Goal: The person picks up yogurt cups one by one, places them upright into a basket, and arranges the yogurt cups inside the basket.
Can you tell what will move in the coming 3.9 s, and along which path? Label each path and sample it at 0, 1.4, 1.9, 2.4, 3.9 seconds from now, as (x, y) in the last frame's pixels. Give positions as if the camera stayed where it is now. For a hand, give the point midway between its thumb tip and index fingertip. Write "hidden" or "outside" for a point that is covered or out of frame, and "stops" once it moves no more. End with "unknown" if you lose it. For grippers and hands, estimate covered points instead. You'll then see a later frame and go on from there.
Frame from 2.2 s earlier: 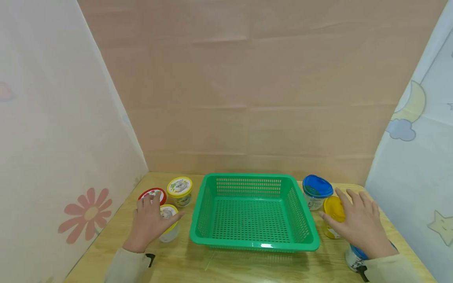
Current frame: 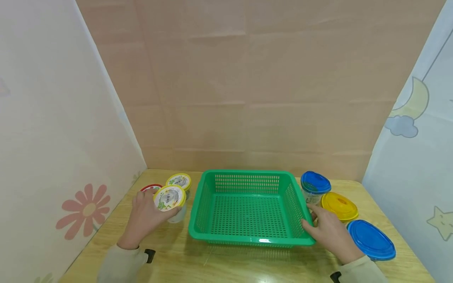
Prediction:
yogurt cup with yellow-rimmed koala lid: (171, 202) (215, 177) (223, 188) (222, 190) (221, 192)
left hand: (168, 202) (215, 178) (223, 190) (223, 189) (213, 174)

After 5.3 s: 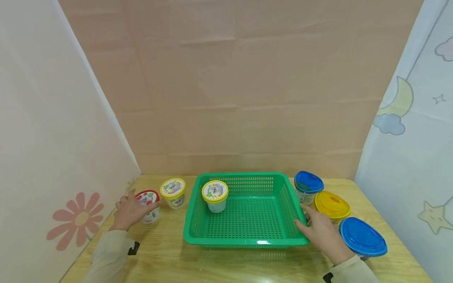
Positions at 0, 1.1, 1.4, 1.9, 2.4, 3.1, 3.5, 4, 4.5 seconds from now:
yogurt cup with red-rimmed koala lid: (148, 204) (147, 205) (148, 206) (153, 205) (159, 201) (171, 196) (185, 194) (198, 197) (206, 198)
left hand: (147, 199) (146, 203) (147, 204) (152, 202) (161, 199) (173, 192) (186, 191) (201, 193) (208, 194)

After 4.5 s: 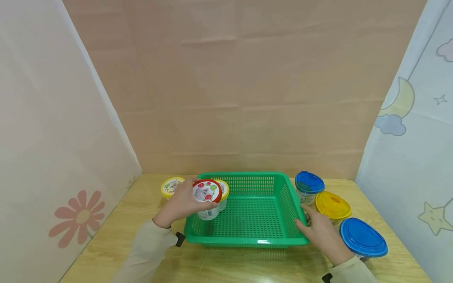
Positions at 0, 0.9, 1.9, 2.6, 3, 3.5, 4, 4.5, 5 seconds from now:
yogurt cup with red-rimmed koala lid: (207, 197) (209, 209) (214, 215) (214, 216) stops
left hand: (209, 194) (211, 208) (215, 214) (216, 217) (216, 220) (216, 209) (185, 184) (176, 187) (176, 189)

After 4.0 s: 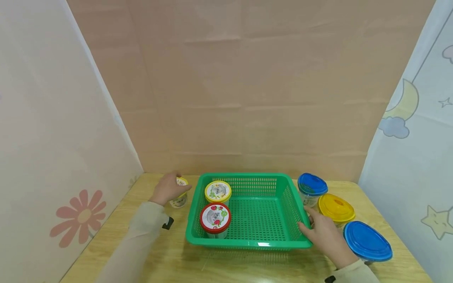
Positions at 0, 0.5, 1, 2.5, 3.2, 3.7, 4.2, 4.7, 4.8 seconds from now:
yogurt cup with yellow-rimmed koala lid: (179, 192) (179, 192) (179, 192) (178, 190) (183, 180) (193, 170) (207, 169) (222, 173) (224, 174)
left hand: (186, 184) (177, 187) (177, 189) (177, 188) (183, 176) (194, 168) (209, 167) (225, 171) (228, 171)

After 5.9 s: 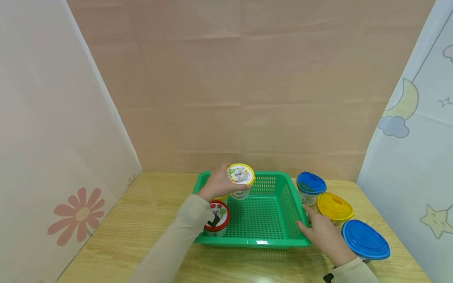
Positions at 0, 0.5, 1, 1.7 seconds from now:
yogurt cup with yellow-rimmed koala lid: (241, 180) (242, 184) (242, 188) (242, 191)
left hand: (244, 178) (246, 182) (246, 185) (245, 188)

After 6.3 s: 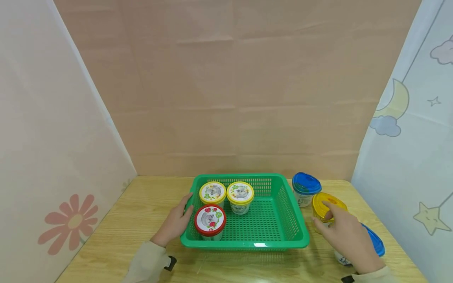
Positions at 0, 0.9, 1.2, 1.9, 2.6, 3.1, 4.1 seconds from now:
yogurt cup with blue oval lid: (367, 242) (367, 242) (352, 240) (351, 229) (346, 218) (321, 204) (274, 195)
right hand: (323, 213) (360, 233) (360, 237) (362, 226) (356, 212) (328, 200) (277, 191)

